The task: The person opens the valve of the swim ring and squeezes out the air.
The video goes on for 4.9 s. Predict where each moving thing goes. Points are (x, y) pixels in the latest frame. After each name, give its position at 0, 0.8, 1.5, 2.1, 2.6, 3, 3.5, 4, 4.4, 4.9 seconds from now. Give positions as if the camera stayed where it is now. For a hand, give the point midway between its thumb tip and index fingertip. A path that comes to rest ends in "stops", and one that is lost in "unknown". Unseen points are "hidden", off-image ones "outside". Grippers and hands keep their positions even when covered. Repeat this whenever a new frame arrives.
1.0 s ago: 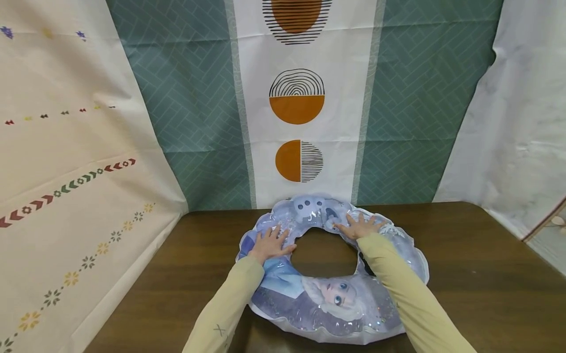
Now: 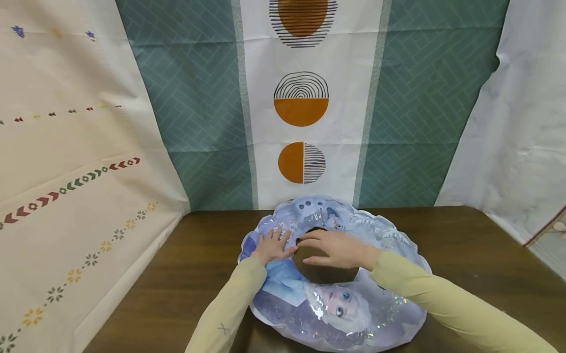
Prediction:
right hand: (299, 255) (287, 320) unknown

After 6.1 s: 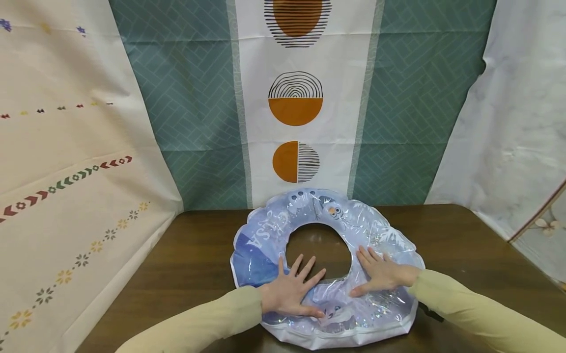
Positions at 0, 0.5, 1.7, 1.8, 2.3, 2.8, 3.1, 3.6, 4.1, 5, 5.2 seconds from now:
right hand: (353, 271) (329, 234) (321, 219) (321, 219) (322, 222) stops

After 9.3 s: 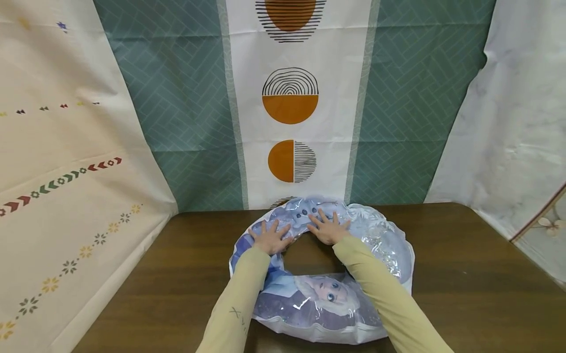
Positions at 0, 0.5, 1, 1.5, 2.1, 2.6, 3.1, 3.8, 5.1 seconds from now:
right hand: (307, 220) (308, 223) (325, 216) (329, 220) (330, 220) (309, 231) (287, 291) (295, 321) (311, 308)

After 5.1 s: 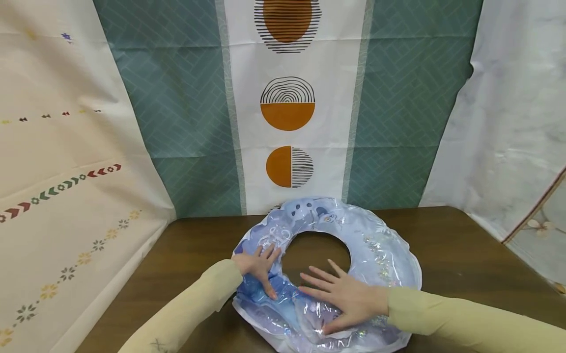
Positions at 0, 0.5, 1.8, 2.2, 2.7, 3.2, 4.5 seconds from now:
right hand: (310, 310) (341, 284) (339, 256) (302, 229) (292, 220) (302, 225) (322, 221)

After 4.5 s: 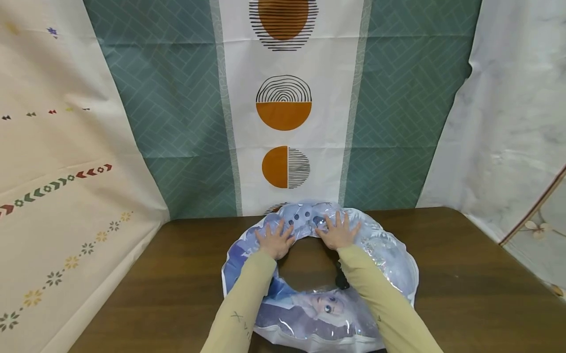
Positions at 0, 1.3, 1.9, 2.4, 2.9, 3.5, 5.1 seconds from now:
left hand: (291, 233) (291, 232) (274, 264) (260, 274) unknown
right hand: (319, 222) (317, 228) (343, 266) (354, 275) (306, 303) (307, 340) (330, 231)

